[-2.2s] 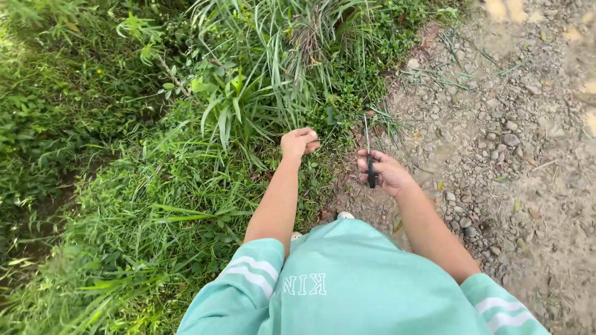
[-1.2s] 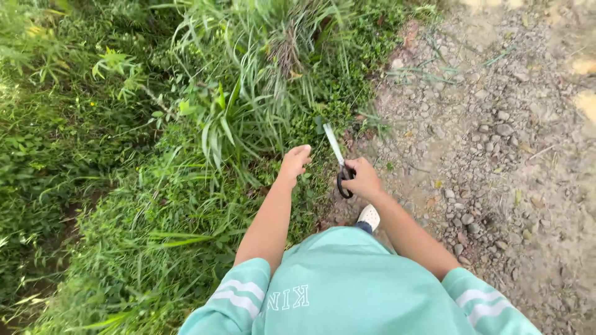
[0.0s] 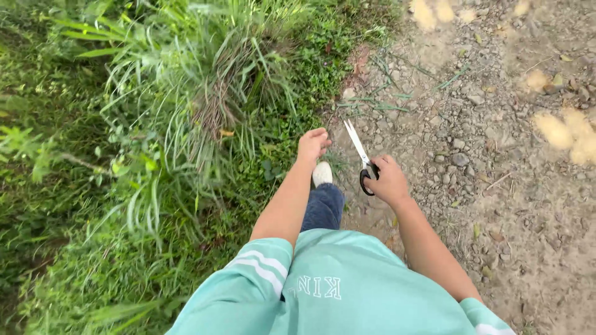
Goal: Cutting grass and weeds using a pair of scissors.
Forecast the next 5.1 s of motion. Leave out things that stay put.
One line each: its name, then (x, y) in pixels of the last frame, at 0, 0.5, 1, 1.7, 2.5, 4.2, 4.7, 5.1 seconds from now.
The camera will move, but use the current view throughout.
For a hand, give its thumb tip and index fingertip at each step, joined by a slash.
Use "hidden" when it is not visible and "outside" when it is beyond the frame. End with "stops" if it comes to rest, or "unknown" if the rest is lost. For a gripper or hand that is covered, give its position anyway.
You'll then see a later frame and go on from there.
black-handled scissors: (364, 160) (370, 72) (391, 11) outside (367, 37) (369, 44) (356, 44) (345, 40)
left hand: (325, 135)/(324, 130) (339, 70)/(341, 70) (349, 18)/(350, 20) outside (354, 43)/(353, 50) (345, 38)/(345, 35) (334, 41)/(336, 41) unknown
right hand: (365, 180)/(371, 162) (371, 86)/(374, 74) (394, 21)/(395, 11) outside (368, 40)/(369, 38) (368, 49)/(369, 44) (358, 48)/(359, 42) (348, 43)/(346, 37)

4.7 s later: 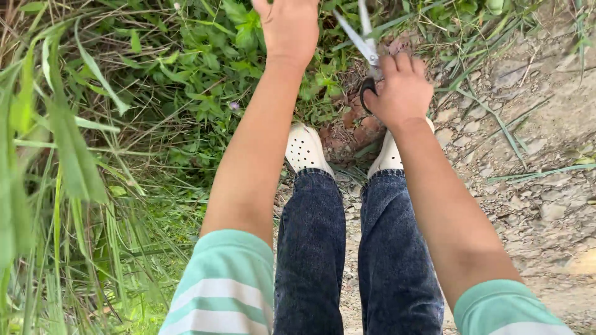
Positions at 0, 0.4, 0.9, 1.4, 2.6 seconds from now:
black-handled scissors: (374, 61) (343, 19) (358, 65) (310, 26) (317, 60)
right hand: (370, 92)/(383, 62) (350, 36)/(353, 4) (359, 88)/(363, 59) (332, 45)/(326, 36) (332, 89)/(330, 65)

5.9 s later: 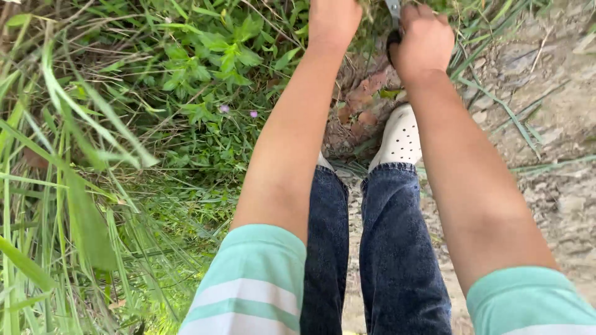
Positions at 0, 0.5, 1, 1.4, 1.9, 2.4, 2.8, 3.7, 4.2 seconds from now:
black-handled scissors: (395, 13) (410, 89) (407, 94) (384, 97) (416, 59) (347, 75) (366, 102) (388, 108) (530, 188)
handful of green weeds: hidden hidden hidden (324, 83) (305, 68) (293, 84) (278, 90) (282, 101) (389, 137)
right hand: (400, 41)/(406, 18) (402, 113)/(414, 92) (394, 119)/(412, 102) (378, 122)/(391, 101) (397, 90)/(408, 73) (354, 100)/(356, 73) (368, 123)/(371, 99) (383, 130)/(392, 123) (458, 210)/(510, 202)

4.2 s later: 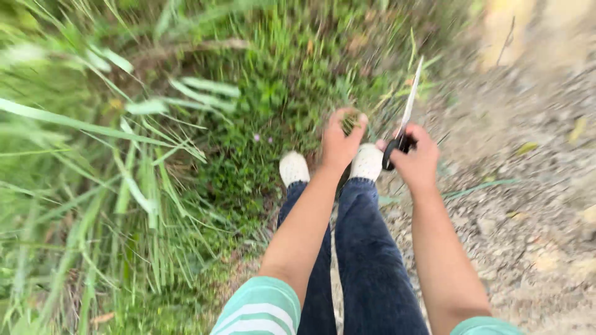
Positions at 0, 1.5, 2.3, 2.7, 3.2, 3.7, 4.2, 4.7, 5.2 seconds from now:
black-handled scissors: (401, 130) outside outside hidden hidden hidden hidden outside outside
left hand: (364, 123)/(352, 111) (261, 186)/(224, 116) outside unknown
right hand: (378, 145)/(398, 140) outside outside unknown

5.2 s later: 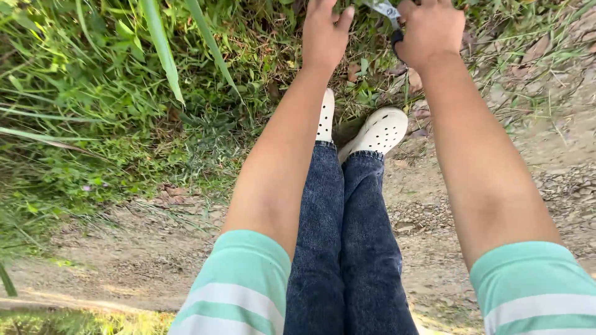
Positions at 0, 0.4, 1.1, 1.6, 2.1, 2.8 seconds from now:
black-handled scissors: (392, 13) (396, 23) (440, 83) (420, 84) (383, 19) (364, 18)
left hand: (349, 10)/outside (347, 1)/outside (396, 40)/(409, 5) (376, 11)/(378, 4) (366, 24)/(361, 25) (339, 23)/(338, 14)
right hand: (398, 47)/(406, 19) (407, 51)/(409, 33) (423, 104)/(441, 91) (412, 108)/(428, 90) (397, 45)/(397, 25) (373, 52)/(380, 19)

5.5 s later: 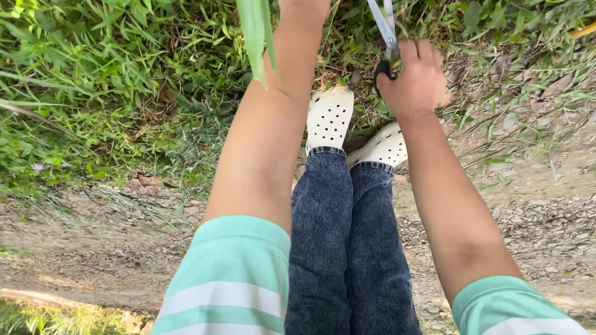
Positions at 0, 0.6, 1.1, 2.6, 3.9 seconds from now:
black-handled scissors: (391, 45) (379, 16) (360, 38) (335, 51) (354, 79)
right hand: (384, 74)/(398, 52) (391, 46)/(391, 13) (369, 64)/(367, 40) (347, 76)/(342, 46) (343, 107)/(357, 88)

